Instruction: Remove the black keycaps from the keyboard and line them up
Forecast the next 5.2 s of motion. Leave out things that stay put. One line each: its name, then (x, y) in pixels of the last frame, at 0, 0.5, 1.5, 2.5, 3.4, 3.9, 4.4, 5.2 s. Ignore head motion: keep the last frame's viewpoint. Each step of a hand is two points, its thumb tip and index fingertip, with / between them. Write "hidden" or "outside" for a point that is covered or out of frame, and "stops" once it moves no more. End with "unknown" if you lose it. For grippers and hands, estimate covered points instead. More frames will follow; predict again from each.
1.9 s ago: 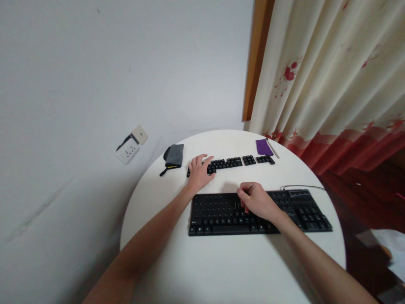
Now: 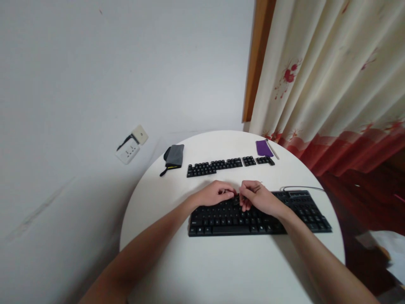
black keycap: (235, 195) (234, 193) (230, 179) (216, 172) stops
left hand: (234, 195)/(236, 197) (234, 196)/(234, 189) (231, 182)/(232, 178) (220, 174)/(220, 171) (217, 173)/(219, 162) (217, 173)/(218, 161) (238, 198)/(239, 202) (238, 199)/(239, 204)
right hand: (238, 188)/(242, 199) (238, 184)/(240, 194) (242, 180)/(244, 189) (242, 183)/(244, 193) (242, 182)/(244, 192) (243, 181)/(245, 191) (244, 199)/(245, 204) (243, 202)/(245, 207)

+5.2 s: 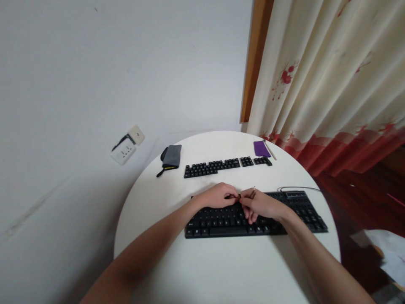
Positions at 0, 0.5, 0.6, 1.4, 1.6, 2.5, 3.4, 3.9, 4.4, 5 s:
thin metal keycap puller: (247, 195) (253, 186) (253, 186) (250, 184) (247, 187) (247, 187) (247, 187) (250, 185) (250, 192) (248, 195)
black keycap: (239, 198) (239, 191) (238, 191) (236, 184) (236, 184) (218, 172) stops
left hand: (235, 200)/(237, 205) (240, 195)/(241, 188) (239, 194)/(240, 191) (237, 187)/(237, 183) (237, 187)/(238, 183) (223, 174)/(224, 173) (220, 174)/(222, 162) (220, 172)/(222, 162) (241, 197)/(239, 201) (238, 197)/(240, 202)
right hand: (240, 204)/(242, 208) (243, 180)/(246, 189) (243, 181)/(246, 190) (243, 178)/(241, 190) (238, 182)/(237, 192) (239, 181)/(238, 192) (240, 181)/(237, 192) (246, 176)/(239, 185) (244, 192)/(249, 203) (241, 201)/(243, 207)

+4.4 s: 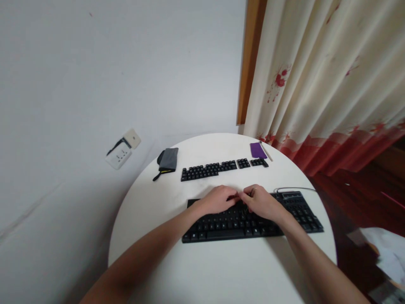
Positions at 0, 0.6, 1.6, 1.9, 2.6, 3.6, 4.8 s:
thin metal keycap puller: (247, 194) (245, 197) (253, 187) (254, 187) (246, 186) (253, 183) (256, 183)
black keycap: hidden (235, 199) (239, 192) (238, 191) (235, 186) (217, 174) (217, 173)
left hand: (238, 199)/(236, 203) (236, 200)/(238, 204) (238, 193)/(239, 186) (239, 194)/(239, 192) (236, 190)/(239, 187) (222, 176)/(222, 175) (221, 175)/(222, 165)
right hand: (241, 194)/(246, 205) (238, 203)/(240, 209) (242, 180)/(246, 191) (242, 180)/(244, 189) (239, 179)/(235, 194) (248, 173)/(240, 187) (249, 172)/(242, 185)

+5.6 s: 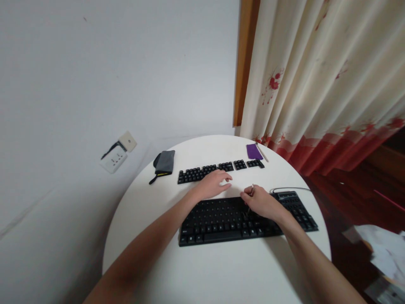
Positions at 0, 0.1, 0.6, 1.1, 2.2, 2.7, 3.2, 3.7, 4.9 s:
thin metal keycap puller: (250, 199) (249, 199) (249, 204) (253, 187) (256, 183) (256, 185) (255, 185) (259, 183) (255, 207)
black keycap: hidden hidden (240, 202) (241, 192) (223, 163) (219, 175) stops
left hand: (231, 185)/(233, 182) (236, 195)/(239, 194) (236, 201)/(240, 206) (240, 193)/(242, 189) (224, 166)/(224, 163) (223, 177)/(223, 177) (222, 176)/(224, 164) (222, 175)/(224, 163) (242, 199)/(247, 203)
right hand: (242, 194)/(248, 204) (241, 196)/(247, 205) (242, 209)/(243, 213) (242, 180)/(246, 190) (244, 179)/(247, 186) (244, 178)/(246, 186) (244, 179)/(246, 187) (246, 179)/(249, 188) (250, 205)/(253, 213)

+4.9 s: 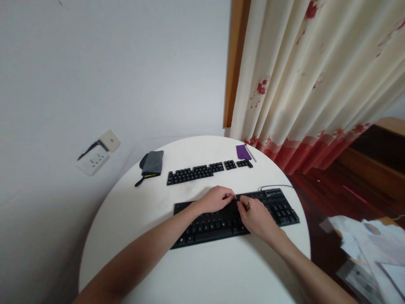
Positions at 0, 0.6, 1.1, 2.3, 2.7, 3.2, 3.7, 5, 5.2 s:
thin metal keycap puller: (245, 205) (255, 194) (249, 187) (253, 185) (254, 185) (254, 186) (253, 186) (263, 178) (263, 178)
black keycap: (235, 198) (235, 194) (232, 187) (218, 166) (216, 175) stops
left hand: (233, 198)/(237, 202) (235, 192)/(238, 196) (232, 187)/(235, 187) (219, 169)/(222, 166) (218, 177)/(219, 178) (217, 177)/(216, 177) (215, 176)/(216, 167) (252, 217)/(253, 213) (252, 217)/(253, 214)
right hand: (240, 203)/(243, 211) (246, 186)/(249, 197) (237, 179)/(240, 191) (244, 176)/(244, 187) (245, 175)/(246, 187) (244, 175)/(245, 187) (243, 176)/(245, 187) (257, 169)/(256, 177) (257, 169)/(256, 178)

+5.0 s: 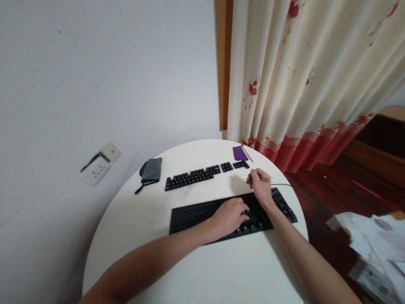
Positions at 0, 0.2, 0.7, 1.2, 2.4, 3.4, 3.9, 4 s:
thin metal keycap puller: (258, 178) (257, 179) (256, 179) (257, 179) (256, 179) (263, 172) (259, 174) (259, 174)
black keycap: (247, 214) (246, 213) (247, 212) (221, 171) (216, 174) stops
left hand: (249, 219)/(251, 214) (249, 218)/(250, 215) (250, 216)/(253, 212) (223, 174)/(222, 172) (219, 177)/(219, 172) (241, 237)/(242, 201) (241, 242)/(244, 204) (241, 242)/(245, 204)
right hand: (251, 169)/(251, 178) (251, 169)/(250, 178) (249, 170)/(249, 179) (250, 170)/(249, 179) (249, 170)/(249, 179) (260, 165)/(257, 171) (253, 169)/(252, 170) (252, 169)/(251, 170)

